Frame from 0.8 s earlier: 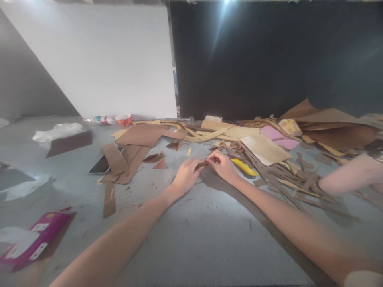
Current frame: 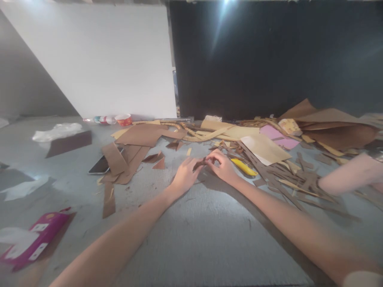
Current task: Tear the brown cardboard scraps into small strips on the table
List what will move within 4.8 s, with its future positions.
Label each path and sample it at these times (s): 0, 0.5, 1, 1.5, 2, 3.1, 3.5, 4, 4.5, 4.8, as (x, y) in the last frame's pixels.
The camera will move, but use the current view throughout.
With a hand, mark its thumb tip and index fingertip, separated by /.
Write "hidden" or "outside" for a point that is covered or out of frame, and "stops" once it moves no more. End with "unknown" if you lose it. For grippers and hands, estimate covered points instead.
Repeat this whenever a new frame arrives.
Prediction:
left hand: (202, 165)/(204, 162) (201, 165)/(204, 162) (201, 166)/(203, 163) (201, 166)/(203, 165) (201, 166)/(203, 163) (196, 159)/(200, 153) (197, 160)/(201, 158) (200, 163)/(204, 160) stops

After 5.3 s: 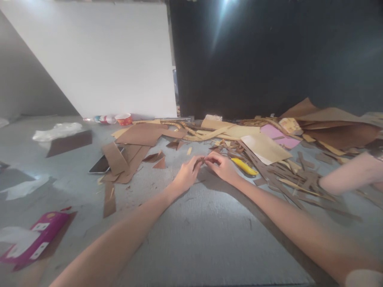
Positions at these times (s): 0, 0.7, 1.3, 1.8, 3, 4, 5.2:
left hand: (200, 163)/(205, 160) (201, 164)/(205, 161) (200, 163)/(202, 159) (201, 163)/(202, 159) (187, 165)/(189, 156) (180, 160)/(184, 158) (199, 160)/(199, 157)

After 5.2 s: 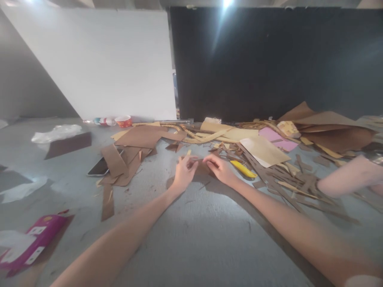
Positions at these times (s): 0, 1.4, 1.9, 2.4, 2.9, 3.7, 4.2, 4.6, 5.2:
small brown cardboard strip: (197, 160) (201, 164) (199, 164) (201, 165) stops
left hand: (198, 162)/(198, 159) (206, 169)/(205, 165) unknown
right hand: (208, 163)/(203, 163) (203, 164)/(204, 160) (204, 164)/(203, 162) (204, 164)/(203, 163) (204, 163)/(203, 162) (201, 166)/(208, 171) (204, 162)/(206, 171) (203, 167)/(207, 170) (205, 165)/(203, 163)

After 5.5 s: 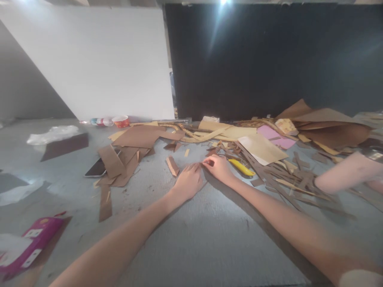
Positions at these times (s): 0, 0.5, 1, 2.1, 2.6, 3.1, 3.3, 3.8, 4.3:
left hand: (197, 176)/(204, 169) (197, 175)/(202, 168) (196, 173)/(202, 166) (192, 173)/(201, 168) stops
right hand: (204, 163)/(203, 164) (206, 165)/(202, 166) (206, 169)/(200, 168) (208, 169)/(204, 172) (208, 169)/(204, 172) (208, 168)/(206, 170) (204, 168)/(202, 165) (201, 170)/(201, 166) (199, 170)/(198, 172)

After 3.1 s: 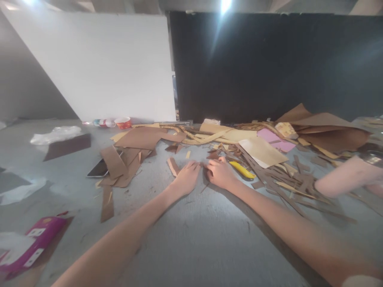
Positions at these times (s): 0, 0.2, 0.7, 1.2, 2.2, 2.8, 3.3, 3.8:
right hand: (210, 170)/(207, 172) (205, 170)/(203, 167) (202, 172)/(202, 168) (201, 172)/(200, 174) (203, 170)/(201, 172) (201, 172)/(201, 172) (204, 166)/(205, 170) (204, 166)/(207, 169)

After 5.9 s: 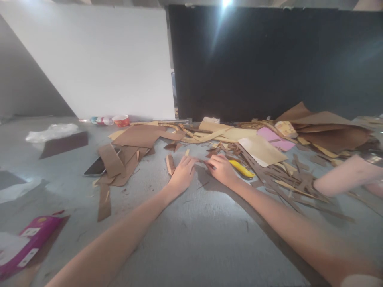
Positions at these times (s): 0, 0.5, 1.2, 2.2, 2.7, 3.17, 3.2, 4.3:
left hand: (193, 167)/(200, 164) (194, 172)/(202, 168) (197, 173)/(204, 169) (196, 173)/(203, 169) (196, 174)/(204, 169) (193, 174)/(202, 169) (193, 174)/(202, 169) (195, 177)/(205, 175)
right hand: (206, 163)/(205, 168) (204, 168)/(205, 172) (204, 167)/(205, 169) (203, 164)/(207, 167) (203, 164)/(208, 173) (205, 166)/(212, 177) (205, 167)/(212, 178) (202, 165)/(205, 168)

